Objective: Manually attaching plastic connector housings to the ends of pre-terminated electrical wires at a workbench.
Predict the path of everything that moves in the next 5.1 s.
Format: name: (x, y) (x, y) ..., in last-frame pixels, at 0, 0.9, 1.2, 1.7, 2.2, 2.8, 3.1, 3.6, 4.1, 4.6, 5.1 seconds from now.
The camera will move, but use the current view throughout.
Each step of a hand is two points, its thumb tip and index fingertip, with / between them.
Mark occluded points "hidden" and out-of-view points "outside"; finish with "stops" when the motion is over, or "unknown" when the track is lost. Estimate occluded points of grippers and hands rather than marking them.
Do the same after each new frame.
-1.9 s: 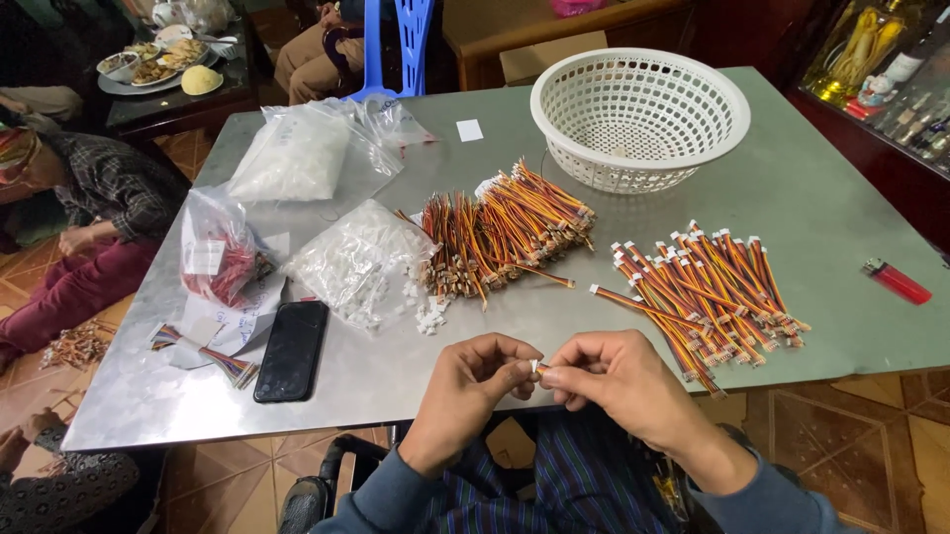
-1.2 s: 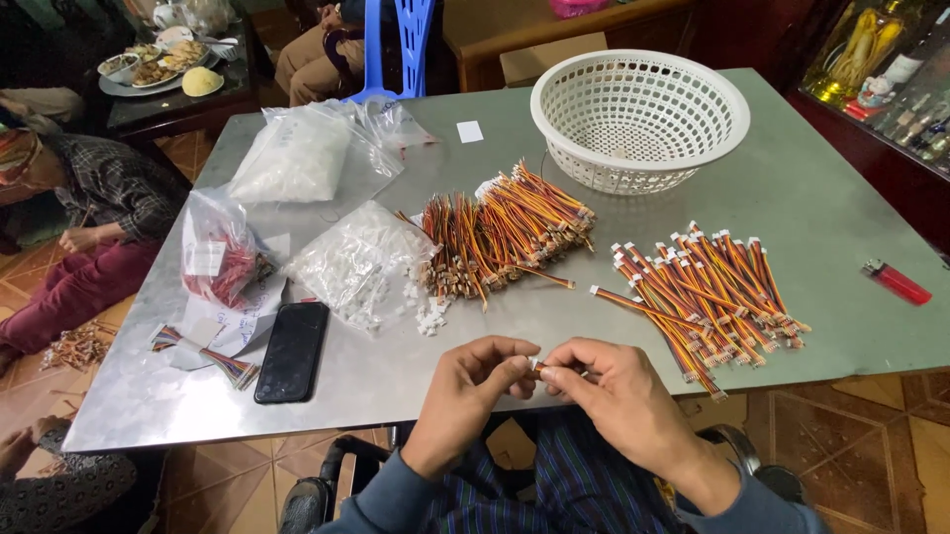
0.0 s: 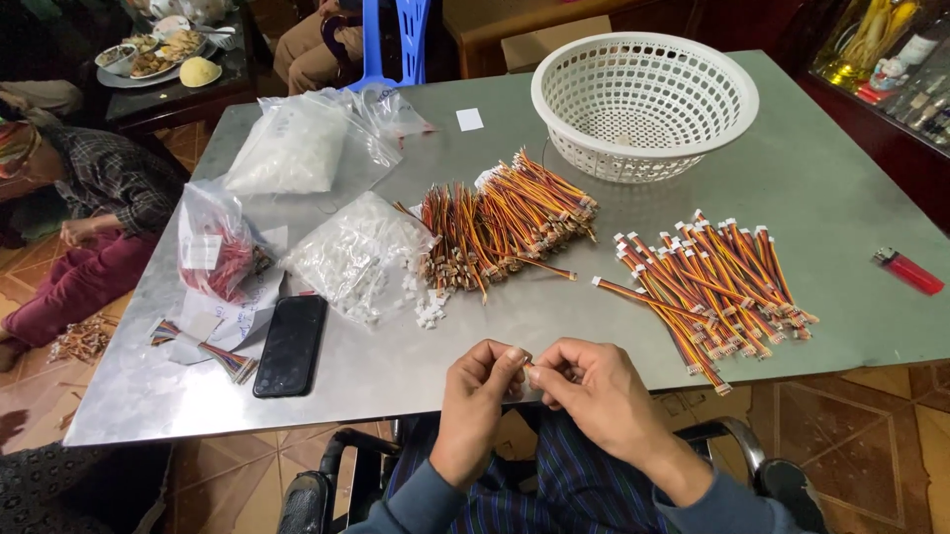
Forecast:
red-yellow-black wire harness: (542, 266) (549, 281) (552, 302) (547, 321) (549, 369) (549, 448) (556, 433) (575, 390) (583, 385) (571, 381) (561, 381)
small white connector housing: hidden hidden hidden hidden hidden hidden hidden hidden hidden (475, 355) (522, 356)
left hand: (518, 351)/(525, 368) (528, 348)/(525, 341) (533, 354)/(530, 367) (536, 374)/(530, 391) (544, 422)/(535, 434) (534, 377)/(522, 382) (520, 362)/(512, 378) (414, 338)/(413, 320) (435, 353)/(418, 339) (478, 359)/(480, 352) (516, 353)/(524, 348)
right hand: (529, 371)/(536, 388) (536, 307)/(541, 309) (524, 341)/(532, 342) (525, 361)/(532, 368) (546, 339)/(551, 343) (522, 393)/(549, 409) (523, 385)/(539, 400) (543, 360)/(546, 372) (554, 359)/(560, 375) (542, 361)/(547, 377) (543, 368)/(542, 384)

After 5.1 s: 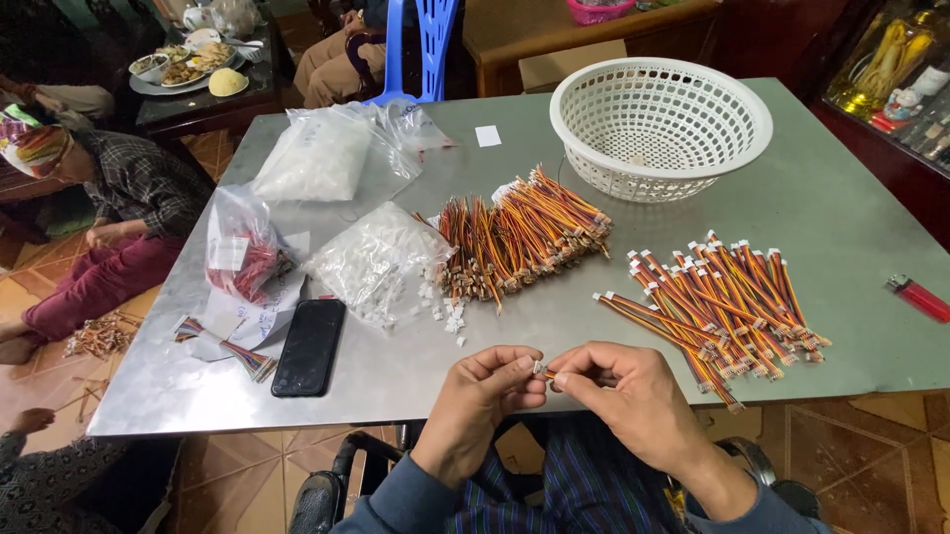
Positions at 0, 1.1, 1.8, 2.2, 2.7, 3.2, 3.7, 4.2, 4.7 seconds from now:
red-yellow-black wire harness: (579, 390) (586, 395) (582, 391) (584, 386) (580, 387) (572, 388) (568, 392) (567, 394) (650, 289)
small white connector housing: (537, 366) (548, 377) (543, 372) (548, 373) (545, 371) (544, 374) (546, 378) (543, 380) (577, 339)
left hand: (532, 362)/(539, 358) (543, 377)/(550, 369) (541, 368)/(546, 368) (546, 370)/(551, 369) (541, 367)/(548, 366) (539, 361)/(543, 378) (544, 367)/(545, 377) (538, 365)/(544, 380) (529, 344)/(530, 349)
right hand: (559, 378)/(557, 393) (563, 384)/(566, 402) (557, 382)/(554, 394) (562, 374)/(565, 389) (556, 374)/(556, 392) (548, 384)/(554, 397) (549, 380)/(552, 395) (546, 384)/(551, 401) (605, 283)/(607, 288)

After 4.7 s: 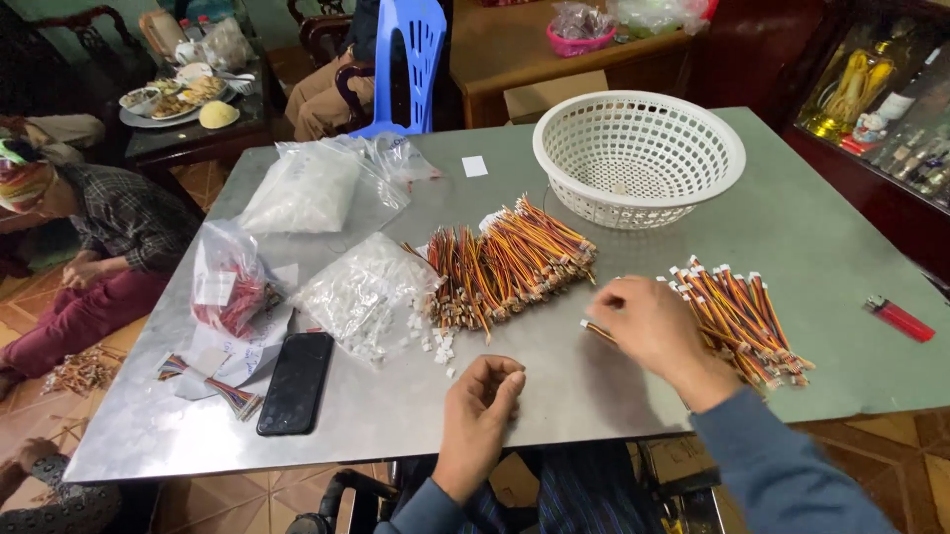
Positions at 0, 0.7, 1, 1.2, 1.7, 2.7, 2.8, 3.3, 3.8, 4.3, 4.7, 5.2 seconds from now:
red-yellow-black wire harness: (635, 316) (652, 342) stops
red-yellow-black wire harness: (481, 313) (510, 349) (548, 357) (559, 366) (547, 359) (553, 428) (552, 429) (543, 421) (543, 478) (567, 504) (564, 459) (580, 423)
small white connector housing: (565, 368) (605, 315) stops
left hand: (519, 374)/(520, 378) (528, 373)/(526, 384) (537, 406)/(533, 427) (562, 444)/(528, 433) (533, 410)/(536, 426) (535, 489)/(531, 503) (534, 490)/(533, 503) (551, 466)/(543, 486) (539, 425)/(533, 416) (543, 424)/(538, 437) (525, 405)/(521, 421) (459, 374)/(458, 378)
right hand: (592, 310)/(595, 315) (529, 383)/(526, 379) (534, 382)/(533, 378) (540, 382)/(556, 399) (527, 410)/(527, 410) (550, 390)/(554, 400) (549, 393)/(553, 403) (532, 428)/(537, 436) (527, 431)/(544, 452) (536, 451)/(564, 463) (528, 420)/(530, 431) (549, 402)/(559, 419)

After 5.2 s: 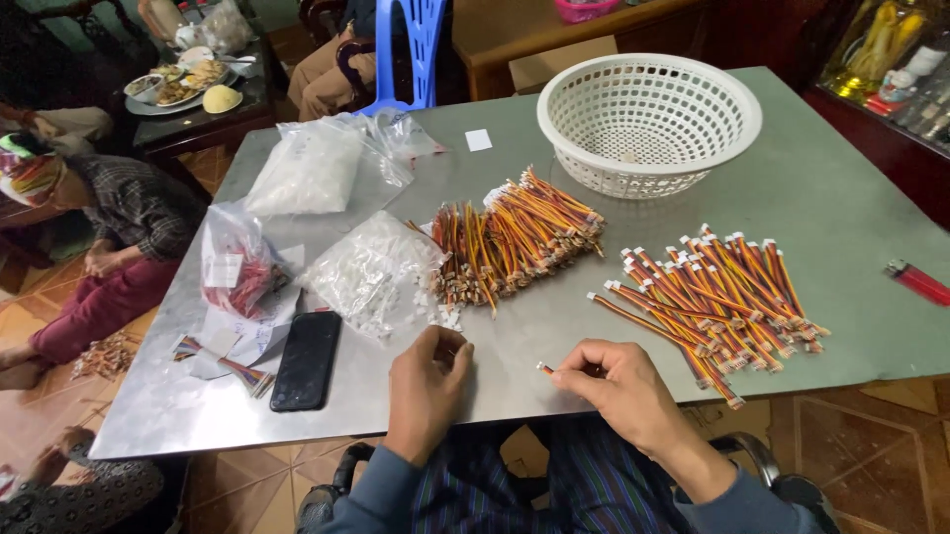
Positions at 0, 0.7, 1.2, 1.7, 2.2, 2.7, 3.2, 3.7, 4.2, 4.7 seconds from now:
red-yellow-black wire harness: (585, 393) (578, 399) (575, 397) (578, 401) (578, 400) (576, 399) (566, 397) (555, 396) (559, 396) (638, 329)
small white connector housing: hidden (533, 373) (537, 373) (542, 381) (547, 388) (543, 383) (539, 381) (532, 378) (541, 384) (572, 362)
left hand: (465, 348)/(464, 352) (530, 373)/(538, 370) (531, 370)/(542, 368) (537, 378)/(547, 374) (540, 386)/(552, 383) (539, 381)/(547, 377) (536, 371)/(540, 383) (528, 367)/(532, 390) (537, 365)/(536, 387) (504, 326)/(513, 328)
right hand: (555, 374)/(565, 390) (555, 384)/(559, 397) (556, 385)/(555, 399) (564, 387)/(562, 407) (560, 392)/(561, 405) (554, 386)/(555, 403) (545, 384)/(546, 400) (546, 381)/(546, 400) (545, 383)/(554, 398) (608, 329)/(613, 322)

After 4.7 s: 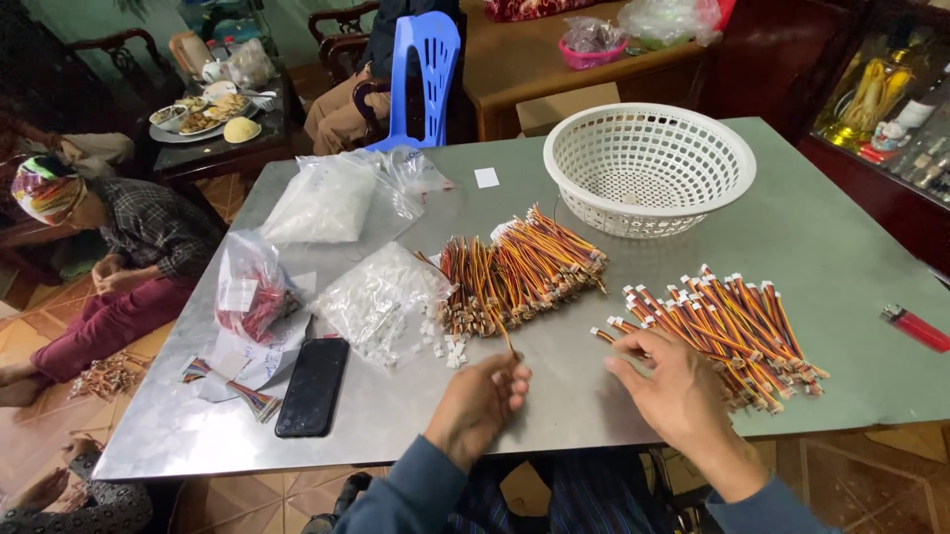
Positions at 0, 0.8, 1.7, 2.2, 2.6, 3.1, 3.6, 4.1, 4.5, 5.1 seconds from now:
red-yellow-black wire harness: (641, 365) (658, 402) stops
red-yellow-black wire harness: (503, 332) (525, 369) (548, 431) (560, 505) (569, 471) (598, 433) (606, 433) (601, 430) (587, 430) (586, 433)
small white connector housing: (577, 396) (623, 366) stops
small white connector housing: hidden hidden hidden hidden hidden hidden hidden (527, 392) (543, 403) (545, 407)
left hand: (510, 358)/(519, 360) (521, 408)/(523, 432) (526, 487)/(525, 502) (541, 427)/(537, 434) (533, 410)/(530, 425) (472, 370)/(462, 356) (484, 375)/(487, 362) (522, 395)/(528, 390) (537, 397)/(548, 397) (539, 400)/(549, 404)
right hand: (612, 364)/(617, 358) (512, 405)/(515, 412) (547, 401)/(549, 409) (532, 449)/(557, 465) (536, 431)/(539, 443) (567, 404)/(569, 418) (575, 405)/(582, 419) (571, 411)/(579, 430) (561, 418)/(561, 429) (561, 418)/(561, 429)

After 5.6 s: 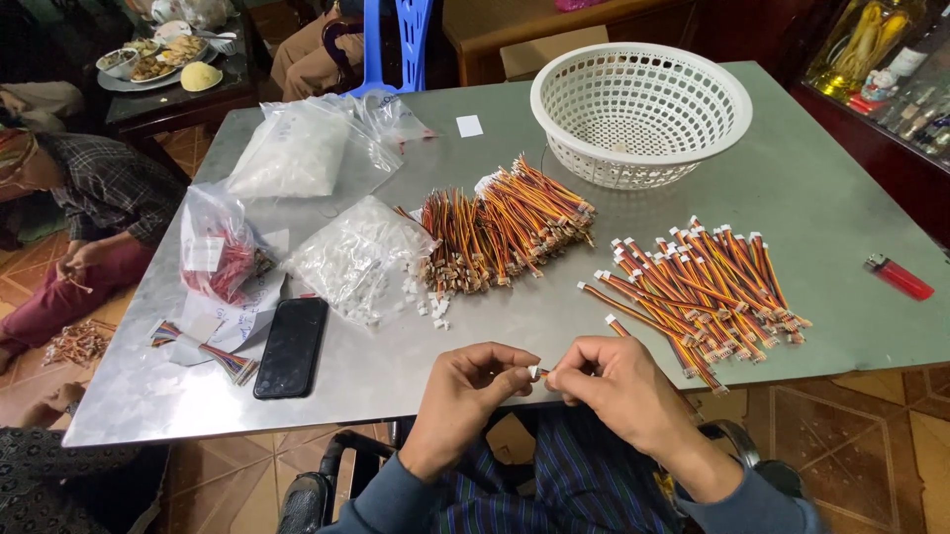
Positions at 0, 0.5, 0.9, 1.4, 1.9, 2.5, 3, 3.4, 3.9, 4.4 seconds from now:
red-yellow-black wire harness: (573, 386) (571, 381) (576, 384) (571, 380) (568, 378) (555, 382) (549, 383) (538, 372) hidden hidden
small white connector housing: (533, 372) (535, 369) (539, 373) (537, 367) (536, 366) (528, 363) (526, 364) (510, 347) hidden hidden
pile of wire harnesses with white connectors: (708, 297) (708, 297) (708, 297) (708, 297) (708, 297) (708, 297) (708, 297) (708, 297) (715, 280) (720, 275)
left hand: (530, 371)/(537, 363) (535, 366)/(540, 363) (539, 370)/(546, 367) (533, 364)/(540, 363) (533, 364)/(540, 363) (522, 353)/(532, 376) (519, 352)/(521, 376) (507, 340)/(511, 359) (505, 338)/(510, 336) (506, 343)/(511, 347)
right hand: (553, 376)/(560, 394) (558, 374)/(559, 391) (559, 377)/(572, 398) (550, 370)/(555, 388) (549, 369)/(548, 381) (538, 370)/(542, 381) (531, 379)/(536, 390) (535, 382)/(543, 394) (649, 312)/(651, 315) (620, 304)/(637, 270)

